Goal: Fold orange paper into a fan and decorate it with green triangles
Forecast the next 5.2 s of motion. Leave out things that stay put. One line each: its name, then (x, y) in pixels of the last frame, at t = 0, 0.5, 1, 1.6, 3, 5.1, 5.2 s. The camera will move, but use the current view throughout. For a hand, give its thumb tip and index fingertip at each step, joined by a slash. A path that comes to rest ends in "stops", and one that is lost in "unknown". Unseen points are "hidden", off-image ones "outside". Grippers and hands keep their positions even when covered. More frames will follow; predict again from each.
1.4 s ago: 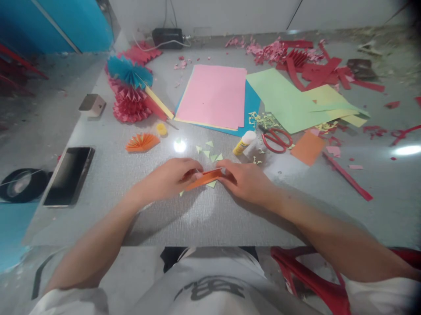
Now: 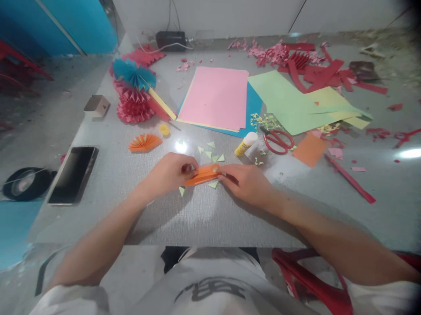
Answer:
orange pleated paper strip: (202, 175) (206, 175) (204, 174) (201, 174) (185, 150) (143, 172) (143, 172)
left hand: (196, 171)/(197, 175) (206, 180)/(200, 171) (201, 171)/(201, 172) (201, 171)/(200, 172) (176, 147)/(180, 144) (145, 156)/(147, 157) (158, 171)/(158, 172)
right hand: (221, 176)/(214, 174) (222, 173)/(218, 168) (221, 174)/(220, 168) (218, 178)/(219, 181) (216, 182)/(215, 184) (232, 174)/(233, 178) (232, 173)/(231, 178)

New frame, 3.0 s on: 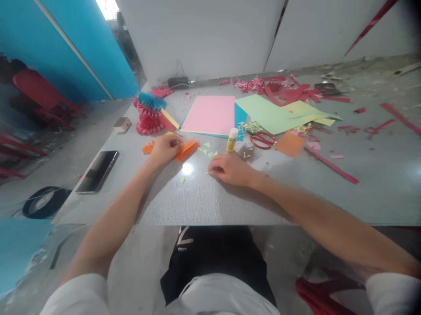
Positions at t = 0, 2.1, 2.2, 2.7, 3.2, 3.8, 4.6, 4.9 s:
orange pleated paper strip: (186, 151) (152, 165) stops
small green paper triangle: (208, 171) hidden hidden (220, 163) (216, 152) stops
small green paper triangle: (184, 180) (184, 180) (184, 180) (196, 152) hidden hidden hidden hidden
left hand: (179, 147)/(182, 146) (155, 152)/(156, 153) (164, 162)/(164, 164) (194, 155)/(194, 156) (215, 152)/(214, 156) (212, 158)/(213, 157) (215, 153)/(215, 154) (215, 154)/(217, 154)
right hand: (211, 171)/(211, 175) (224, 163)/(225, 167) (224, 163)/(224, 167) (221, 159)/(221, 163) (217, 151)/(218, 155) (216, 153)/(216, 156) (215, 156)/(215, 161) (214, 155)/(218, 163)

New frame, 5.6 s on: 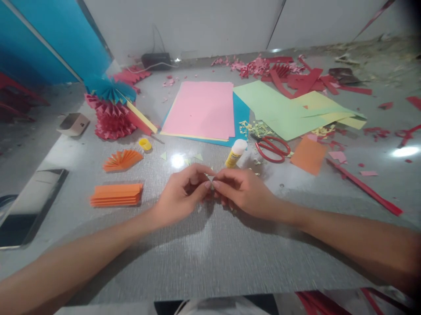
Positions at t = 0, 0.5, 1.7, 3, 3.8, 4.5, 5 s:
left hand: (213, 182)/(214, 177) (209, 187)/(215, 175) (207, 183)/(212, 179) (210, 181)/(208, 186) (209, 183)/(208, 181) (211, 186)/(214, 184) (213, 184)/(213, 181)

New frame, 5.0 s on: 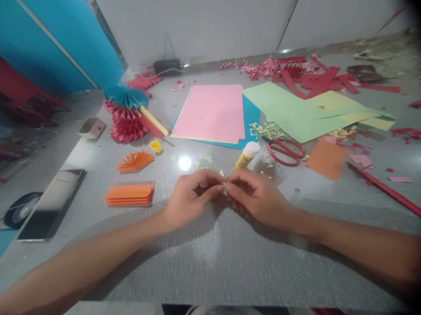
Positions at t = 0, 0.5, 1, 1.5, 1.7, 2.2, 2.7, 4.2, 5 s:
left hand: (224, 186)/(223, 184) (227, 192)/(227, 181) (223, 187)/(224, 178) (221, 184)/(223, 177) (222, 185)/(223, 180) (220, 189)/(221, 187) (223, 189)/(223, 187) (216, 194)/(224, 190) (217, 190)/(221, 188)

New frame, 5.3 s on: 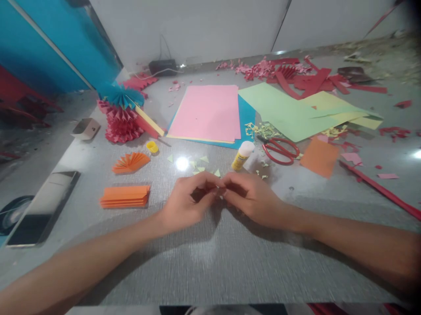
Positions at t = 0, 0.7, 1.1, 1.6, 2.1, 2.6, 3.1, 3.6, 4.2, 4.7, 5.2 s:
left hand: (218, 191)/(223, 188) (214, 190)/(219, 189) (216, 190)/(220, 187) (215, 186)/(217, 185) (217, 186)/(218, 182) (221, 190)/(225, 176) (218, 187)/(224, 175) (218, 186)/(218, 185) (217, 193)/(221, 190) (215, 193)/(220, 193) (219, 184)/(218, 183)
right hand: (220, 190)/(222, 196) (220, 188)/(222, 194) (221, 189)/(223, 196) (220, 188)/(223, 195) (219, 187)/(223, 189) (219, 184)/(225, 190) (222, 182)/(225, 186) (224, 185)/(226, 184) (221, 190)/(224, 187) (218, 194)/(219, 199) (217, 191)/(222, 196)

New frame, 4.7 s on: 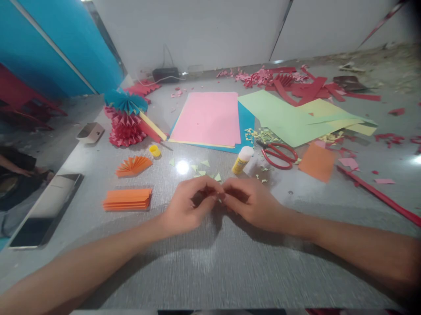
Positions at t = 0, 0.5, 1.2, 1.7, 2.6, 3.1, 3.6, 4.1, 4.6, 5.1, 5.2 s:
small green paper triangle: (220, 194) (220, 187) (221, 186) (218, 183) (217, 180) (214, 181) (215, 181) (213, 180) (204, 176) stops
red-handled scissors: (277, 155) (277, 155) (277, 155) (277, 155) (296, 142) (305, 135) (250, 192) (227, 182) (227, 186) (224, 200) (224, 200)
left hand: (216, 196)/(221, 196) (220, 188)/(219, 187) (223, 195)/(228, 183) (216, 185)/(216, 181) (215, 183)/(214, 182) (214, 184)/(216, 178) (215, 185)/(215, 181) (215, 185)/(214, 180) (207, 177)/(205, 173) (203, 176)/(196, 170) (204, 176)/(197, 171)
right hand: (219, 197)/(220, 202) (218, 194)/(223, 199) (220, 188)/(226, 194) (225, 186)/(224, 191) unknown

